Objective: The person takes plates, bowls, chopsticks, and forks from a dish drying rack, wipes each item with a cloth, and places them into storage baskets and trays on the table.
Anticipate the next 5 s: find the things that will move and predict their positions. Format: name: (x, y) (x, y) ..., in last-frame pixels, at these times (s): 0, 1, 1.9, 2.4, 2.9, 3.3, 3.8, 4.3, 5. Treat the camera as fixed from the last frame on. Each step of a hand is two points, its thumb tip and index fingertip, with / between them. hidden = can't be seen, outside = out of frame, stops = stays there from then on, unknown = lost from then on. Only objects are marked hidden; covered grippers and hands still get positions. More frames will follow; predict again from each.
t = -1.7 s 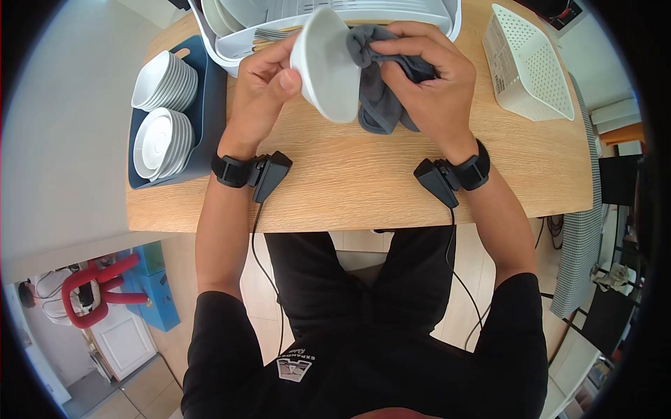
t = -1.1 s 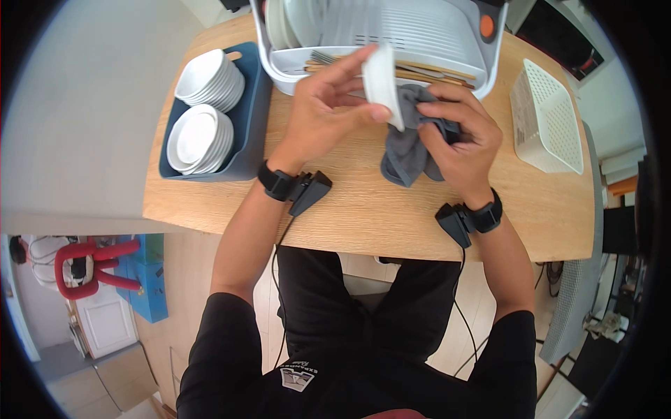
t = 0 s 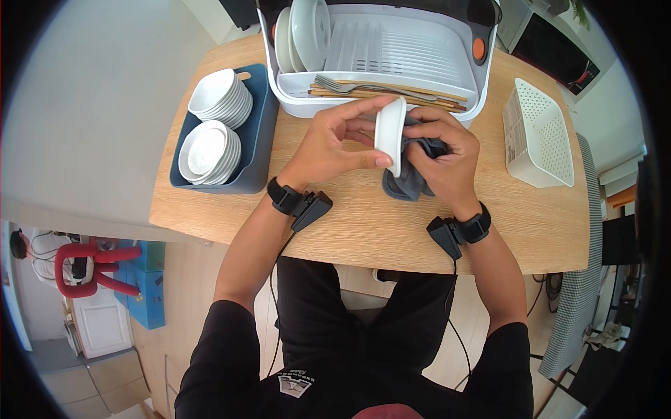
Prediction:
small white bowl: (391, 135) (248, 100) (209, 88) stops
gray cloth: (411, 168) (416, 164) (420, 164) (421, 164) (441, 164) (445, 163) (413, 165) (405, 174) (405, 174)
pale blue rounded square plate: (310, 34) (310, 34) (310, 34) (310, 34) (320, 23) (327, 18) (364, 27) (427, 69) (431, 86)
left hand: (391, 166)/(391, 98) (261, 125)/(221, 114) (214, 107)/(206, 103) (265, 64)/(250, 55) (311, 29)/(292, 32) (314, 20)/(305, 20) (332, 26)/(324, 19) (382, 81)/(384, 64) (390, 144)/(350, 124)

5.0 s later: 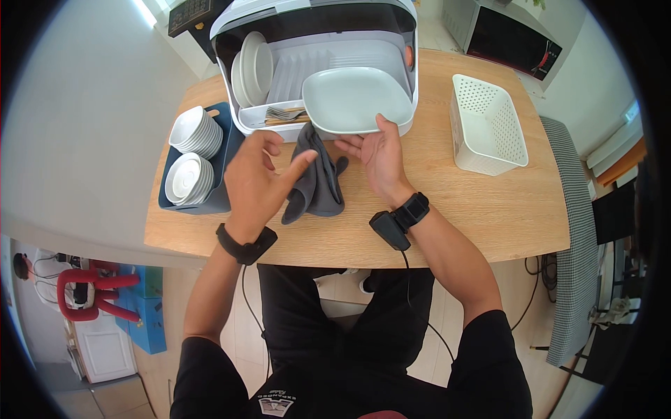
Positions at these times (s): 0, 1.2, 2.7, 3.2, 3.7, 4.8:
gray cloth: (317, 178) (286, 155) (297, 167) (301, 137) (303, 158) (286, 152)
pale blue rounded square plate: (356, 101) (319, 130) (323, 148) (321, 150) (317, 147) (313, 162)
left hand: (311, 156)/(279, 145) (284, 156)/(281, 137) (330, 182)/(329, 165) (303, 130)/(300, 117) (351, 154)/(348, 137) (288, 155)/(287, 139)
right hand: (381, 112)/(351, 108) (342, 145)/(326, 137) (369, 130)/(332, 129) (362, 133)/(331, 130) (375, 126)/(332, 134) (361, 133)/(325, 135)

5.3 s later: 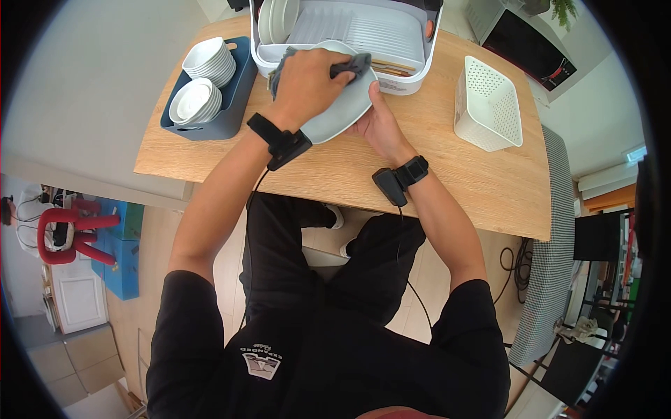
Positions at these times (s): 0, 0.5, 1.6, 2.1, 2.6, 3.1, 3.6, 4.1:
gray cloth: (330, 69) (288, 118) (295, 149) (319, 180) (310, 191) (335, 199) (337, 220) (310, 206)
pale blue rounded square plate: (327, 92) (314, 104) (352, 195) (355, 221) (360, 225) (340, 245) (358, 238) (397, 232)
left hand: (349, 75)/(347, 63) (335, 131)/(335, 115) (336, 173)/(339, 154) (353, 225)/(367, 199) (328, 232)/(340, 214) (350, 214)/(351, 193) (363, 264)/(373, 247) (309, 193)/(316, 176)
right hand: (376, 79)/(341, 81) (367, 87)/(334, 91) (394, 194)/(374, 186) (413, 221)/(384, 206) (418, 230)/(393, 216) (386, 242)/(373, 223) (417, 242)/(388, 227) (447, 247)/(435, 229)

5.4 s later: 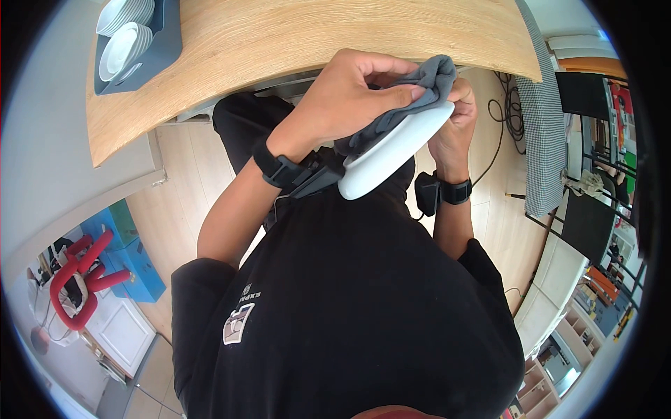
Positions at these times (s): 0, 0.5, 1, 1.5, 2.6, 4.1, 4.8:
gray cloth: (409, 103) (402, 115) (356, 97) (331, 73) (317, 42) (292, 34) (302, 50)
pale blue rounded square plate: (396, 150) (426, 141) (409, 78) (385, 67) (365, 47) (331, 23) (329, 38)
left hand: (416, 97)/(419, 76) (417, 105)/(421, 88) (345, 58)/(362, 57) (307, 35)/(327, 28) (367, 64)/(363, 41) (343, 69)/(337, 28) (339, 88)/(351, 57)
right hand: (422, 100)/(441, 96) (467, 83)/(462, 89) (455, 80)/(434, 69) (427, 87)/(422, 69) (411, 57)/(413, 43) outside (387, 65)/(355, 79)

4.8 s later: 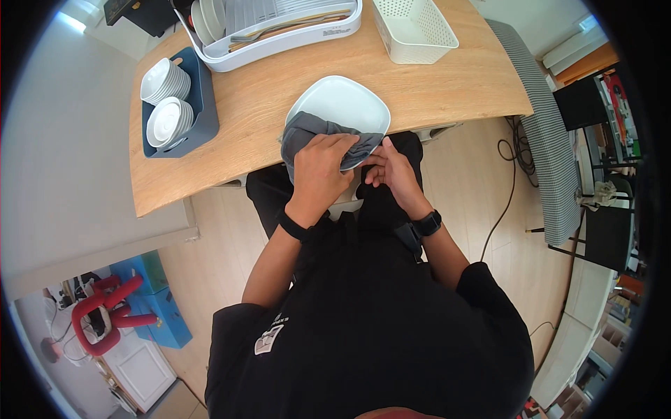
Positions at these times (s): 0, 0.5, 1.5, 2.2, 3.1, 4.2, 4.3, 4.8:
gray cloth: (317, 136) (317, 144) (330, 139) (357, 120) (318, 134) (372, 227) (366, 217) (364, 151)
pale blue rounded square plate: (338, 122) (339, 126) (346, 136) (352, 144) (376, 156) (387, 152) (392, 145) (406, 141)
left hand: (348, 165)/(355, 139) (362, 158)/(365, 142) (348, 160)/(372, 140) (353, 112)/(365, 103) (323, 115)/(329, 101) (387, 148)/(395, 130) (380, 147)/(388, 127) (358, 138)/(374, 113)
right hand: (387, 139)/(363, 154) (389, 141)/(360, 152) (383, 157)/(371, 152) (382, 159)/(370, 149) (419, 155)/(408, 149) (441, 126)/(437, 128) (444, 120)/(439, 122) (442, 125)/(433, 128)

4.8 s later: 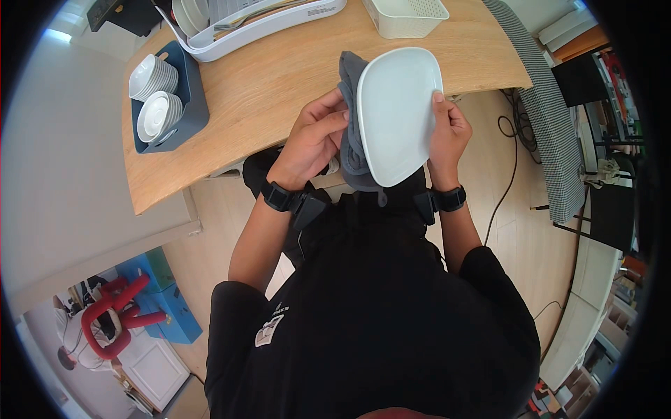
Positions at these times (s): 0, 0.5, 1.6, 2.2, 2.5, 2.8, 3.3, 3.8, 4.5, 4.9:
gray cloth: (354, 126) hidden (271, 103) (273, 109) stops
pale blue rounded square plate: (399, 115) (381, 123) (431, 98) (452, 6) outside outside outside outside outside outside
white perforated basket: (406, 15) (406, 15) (406, 15) (406, 15) (406, 15) (406, 15) (406, 15) outside outside outside
left hand: (347, 112)/(362, 86) (369, 120)/(371, 98) (229, 88)/(236, 80) (248, 105)/(230, 95) stops
right hand: (437, 96)/(427, 101) (435, 93)/(429, 96) (458, 116)/(446, 107) (496, 24)/(484, 21) outside outside outside outside outside/(419, 7) outside/(415, 10)

